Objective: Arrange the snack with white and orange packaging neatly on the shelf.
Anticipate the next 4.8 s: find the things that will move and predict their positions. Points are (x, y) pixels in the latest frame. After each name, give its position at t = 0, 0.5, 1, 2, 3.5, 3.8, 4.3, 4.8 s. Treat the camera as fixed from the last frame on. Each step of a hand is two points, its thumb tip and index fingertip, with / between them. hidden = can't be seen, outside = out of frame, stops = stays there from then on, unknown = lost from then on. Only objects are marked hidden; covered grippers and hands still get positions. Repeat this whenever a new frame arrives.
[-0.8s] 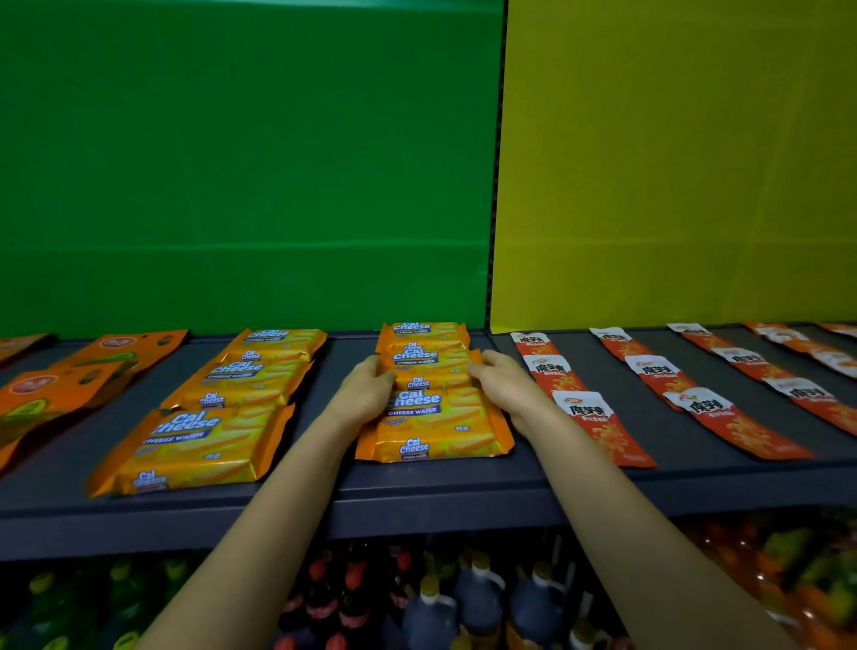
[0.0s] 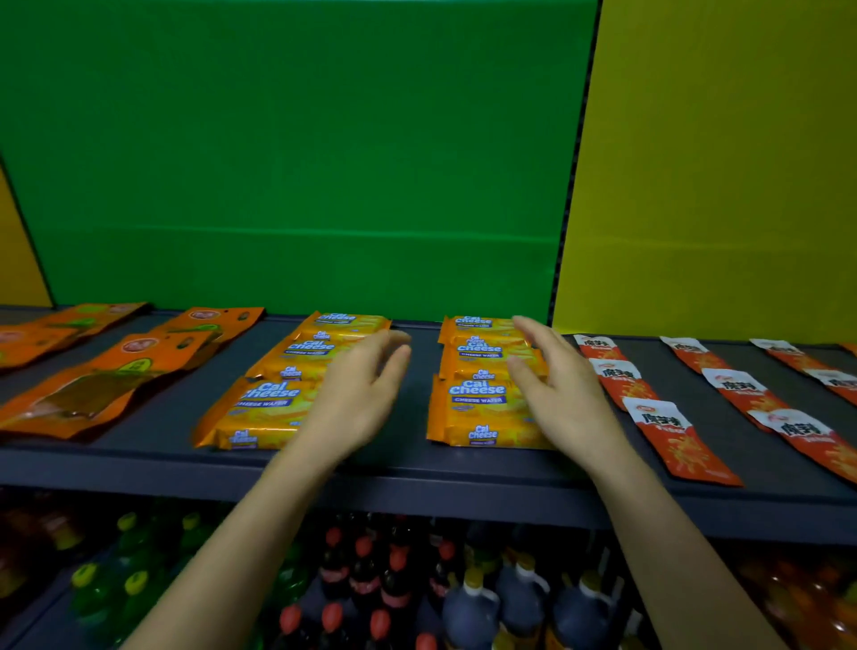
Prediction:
yellow Cal Cheese wafer pack: (268, 409) (302, 414) (295, 411) (288, 405) stops
orange snack stick pouch: (16, 348) (16, 348) (16, 348) (16, 348) (16, 348) (16, 348) (14, 386) (40, 389)
left hand: (405, 345)/(410, 332) (256, 355)/(264, 352) (245, 354)/(252, 345) (87, 381)/(134, 373) (99, 362)/(115, 337) (23, 310)/(47, 316) outside outside
right hand: (508, 353)/(508, 312) (324, 372)/(331, 358) (312, 372)/(336, 355) (274, 394)/(289, 360) (136, 363)/(183, 344) (77, 332)/(109, 316) outside/(9, 342) outside/(41, 346)

